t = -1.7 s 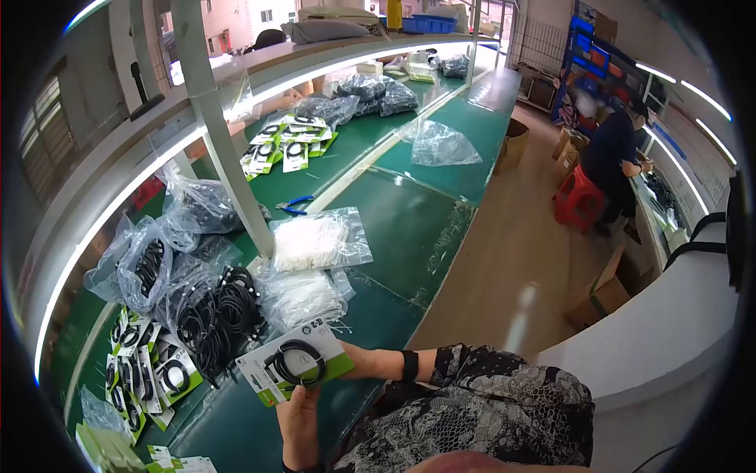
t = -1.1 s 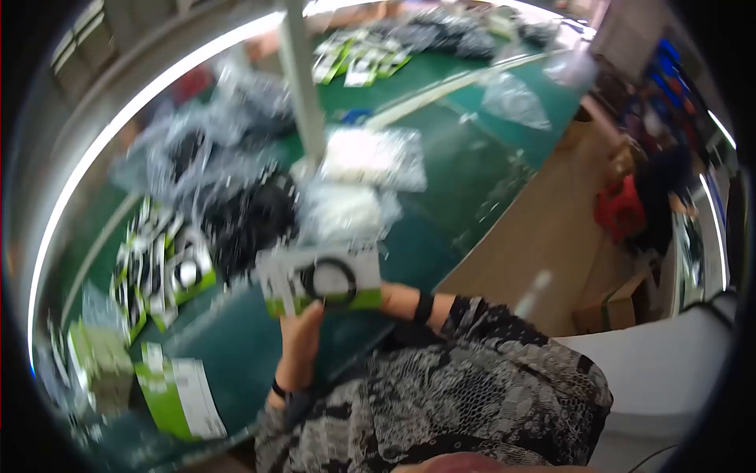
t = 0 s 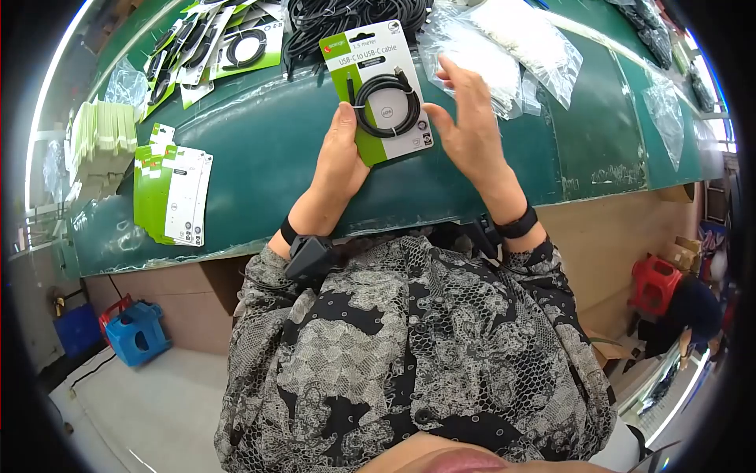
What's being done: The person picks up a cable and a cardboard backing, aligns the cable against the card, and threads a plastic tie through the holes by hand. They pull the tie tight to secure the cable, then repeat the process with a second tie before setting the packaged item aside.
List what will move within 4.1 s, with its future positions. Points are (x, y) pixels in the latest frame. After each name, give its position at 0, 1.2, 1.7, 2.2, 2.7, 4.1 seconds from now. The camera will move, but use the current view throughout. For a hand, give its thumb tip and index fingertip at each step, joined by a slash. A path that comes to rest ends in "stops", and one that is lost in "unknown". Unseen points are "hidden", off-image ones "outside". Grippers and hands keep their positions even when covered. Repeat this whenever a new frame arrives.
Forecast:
green and white card with coiled black cable attached: (378, 93) (378, 95) (364, 114) (392, 112) (405, 105) (369, 97)
white plastic zip tie: hidden hidden (473, 103) (473, 119) (476, 120) (374, 136)
left hand: (345, 100)/(378, 90) (394, 128)/(387, 102) (364, 138)/(357, 112) (387, 137)/(384, 112) (387, 123)/(398, 103) (358, 114)/(405, 100)
right hand: (424, 103)/(437, 64) (392, 128)/(427, 73) (481, 105)/(483, 105) (492, 110)/(492, 108) (475, 119)/(480, 83) (402, 141)/(402, 136)

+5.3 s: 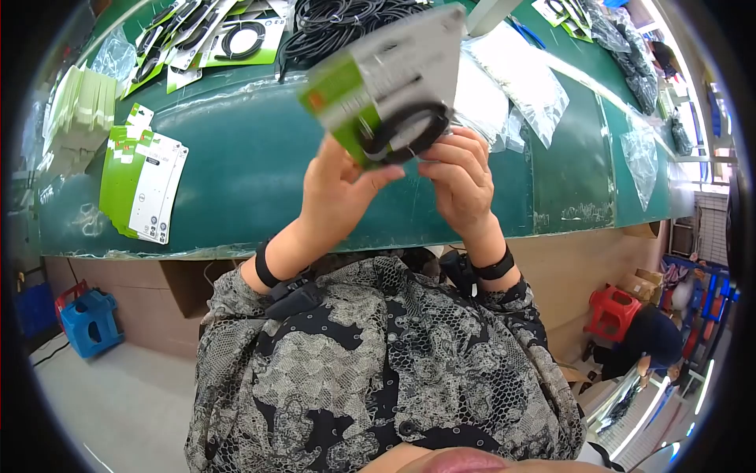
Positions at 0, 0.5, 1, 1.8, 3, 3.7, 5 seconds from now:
green and white card with coiled black cable attached: (392, 89) (460, 233) (464, 234) (458, 214) (403, 91) (408, 89) (448, 219)
white plastic zip tie: (412, 154) hidden hidden hidden (397, 137) (395, 138) hidden
left hand: (391, 172)/(371, 122) (409, 224)/(438, 226) (409, 227)/(441, 219) (402, 194)/(428, 173) (386, 147)/(368, 101) (386, 151)/(366, 103) (399, 199)/(410, 197)
right hand: (424, 172)/(422, 167) (421, 185)/(436, 144) (461, 186)/(438, 144) (440, 205)/(444, 160) (413, 144)/(412, 138) (409, 145)/(408, 140) (448, 227)/(452, 202)

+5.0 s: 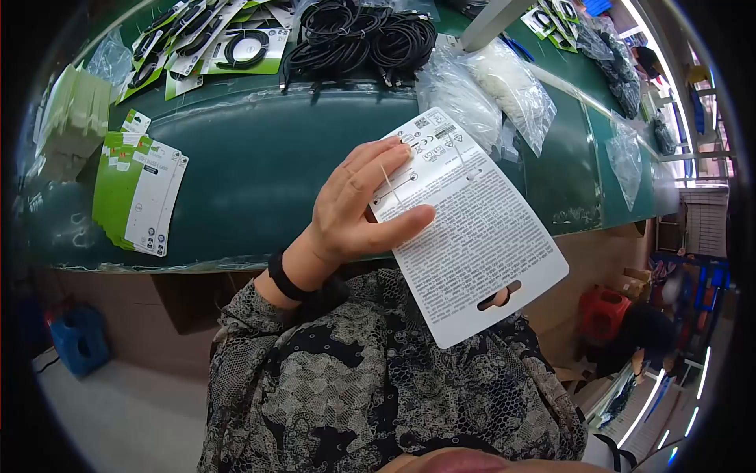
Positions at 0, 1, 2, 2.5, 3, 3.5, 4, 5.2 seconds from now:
green and white card with coiled black cable attached: (464, 225) (383, 138) (367, 119) (374, 134) (402, 126) (312, 133) (252, 50) (245, 49)
white plastic zip tie: hidden (410, 201) (387, 171) (394, 186) (399, 183) hidden hidden hidden
left hand: (418, 207)/(436, 204) (384, 184)/(371, 129) (367, 167)/(358, 134) (385, 183)/(367, 144) (395, 185)/(391, 140) (288, 135)/(289, 117) (241, 42)/(244, 35) (328, 151)/(348, 136)
right hand: (461, 232)/(465, 209) (421, 170)/(426, 142) (407, 150)/(407, 127) (413, 137)/(402, 112) (435, 139)/(405, 117) (378, 133)/(373, 121) (375, 143)/(366, 141) (395, 139)/(380, 135)

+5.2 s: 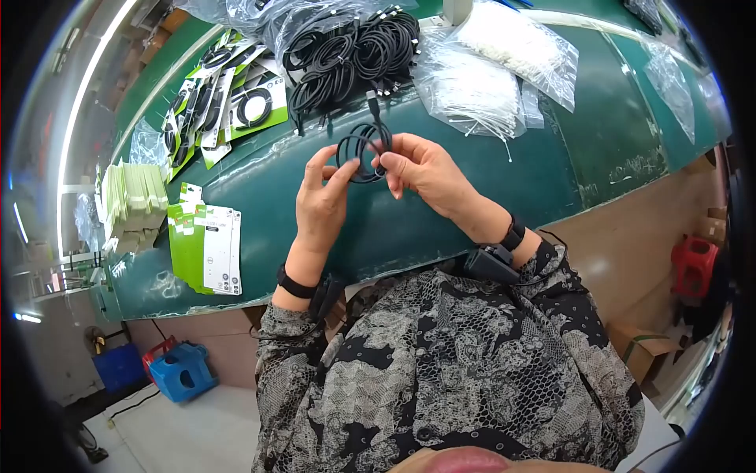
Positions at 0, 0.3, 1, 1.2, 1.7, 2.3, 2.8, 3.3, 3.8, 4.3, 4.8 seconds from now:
coiled black USB cable: (364, 153) (354, 153) (332, 198) (333, 218) (336, 258) (316, 221) (318, 150) (319, 163) (331, 173) (340, 176) (366, 185)
green and white cardboard backing card: (215, 250) (215, 250) (215, 250) (215, 250) (215, 250) (211, 233) (297, 167) (308, 165) (325, 170) (332, 174) (357, 179)
left hand: (342, 180)/(352, 163) (351, 177)/(359, 159) (347, 170)/(351, 153) (352, 196)/(358, 197) (321, 247)/(323, 245) (189, 230)/(187, 233) (286, 206)/(279, 185) (308, 178)/(312, 181) (320, 190)/(323, 190) (329, 192)/(329, 186) (351, 198)/(347, 186)
right hand: (386, 155)/(374, 154) (364, 188)/(353, 173) (347, 231)/(338, 217) (361, 199)/(358, 181) (332, 242)/(324, 232) (312, 211)/(306, 212) (333, 146)/(327, 146) (375, 148)/(380, 133) (378, 208)/(350, 197) (388, 195)/(345, 198) (370, 133)/(340, 126)

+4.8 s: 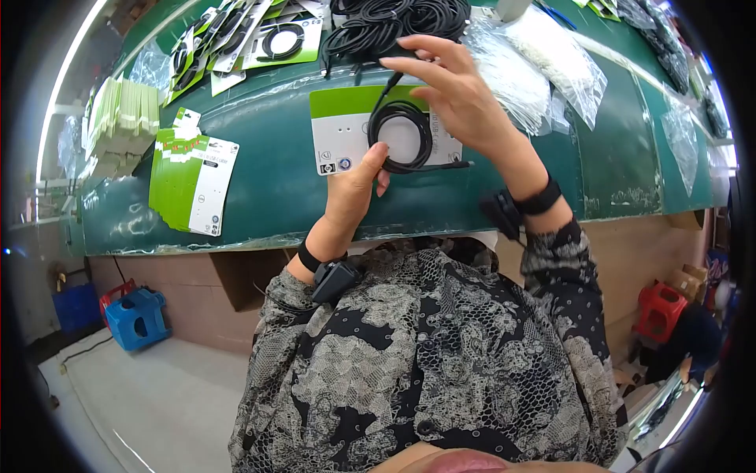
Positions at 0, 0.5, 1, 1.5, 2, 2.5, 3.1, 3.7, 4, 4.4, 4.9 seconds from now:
coiled black USB cable: (399, 136) (408, 139) (381, 120) (396, 122) (385, 122) (377, 117) (397, 107) (397, 94) hidden hidden hidden
green and white cardboard backing card: (385, 130) (394, 133) (368, 119) (380, 126) (388, 135) (391, 133) (410, 123) (434, 103) (347, 93) (338, 96) (339, 96)
white plastic zip tie: hidden hidden hidden hidden hidden hidden (527, 135) (461, 159) (406, 144) (398, 140) (399, 143)
left hand: (381, 145)/(376, 133) (390, 150)/(385, 137) (366, 132)/(369, 132) (377, 147)/(382, 141) (385, 149)/(385, 144) (378, 140)/(377, 133) (396, 130)/(394, 123) (384, 111)/(408, 118) (361, 113)/(371, 118) (357, 114)/(363, 116) (357, 115)/(364, 116)
right hand: (425, 83)/(402, 65) (408, 81)/(404, 72) (419, 153)/(396, 136) (423, 155)/(412, 142) (399, 156)/(399, 151) (482, 132)/(482, 124) (530, 139)/(537, 131) (479, 171)/(480, 167) (452, 159)/(454, 156) (441, 163)/(448, 158) (445, 162)/(453, 158)

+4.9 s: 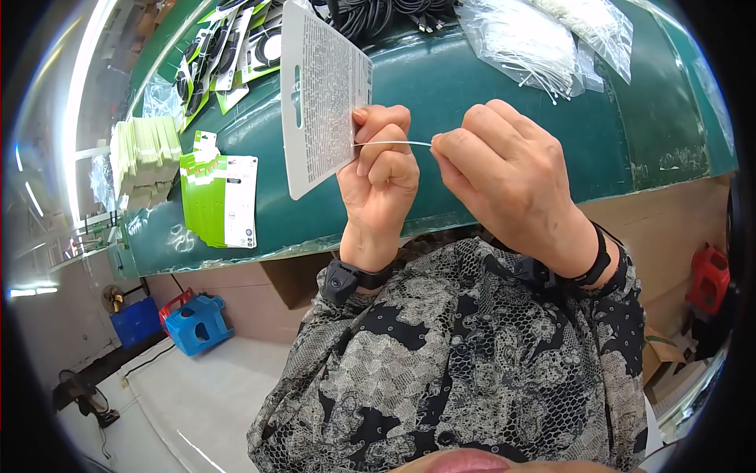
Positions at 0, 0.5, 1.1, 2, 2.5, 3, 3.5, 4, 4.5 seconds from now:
coiled black USB cable: hidden hidden hidden hidden hidden hidden hidden (333, 93) (362, 87)
green and white cardboard backing card: (325, 98) (328, 100) (331, 100) (326, 121) (307, 134) (306, 134) (305, 135) (385, 112) (412, 98)
white plastic zip tie: (395, 142) (396, 140) (397, 142) (378, 172) (371, 175) (371, 180) (369, 180) (420, 140) (412, 148)
left hand: (346, 116)/(351, 118) (348, 117)/(353, 119) (346, 117)/(354, 122) (353, 126)/(354, 136) (347, 125)/(347, 139) (345, 127)/(345, 141) (343, 127)/(343, 140) (334, 119)/(369, 117) (371, 120)/(402, 103)
right hand: (454, 153)/(460, 150) (454, 151)/(462, 150) (451, 156)/(459, 155) (430, 177)/(427, 176) (422, 175)/(435, 179) (420, 180)/(436, 182) (424, 179)/(434, 180) (450, 144)/(436, 134) (446, 131)/(435, 115)

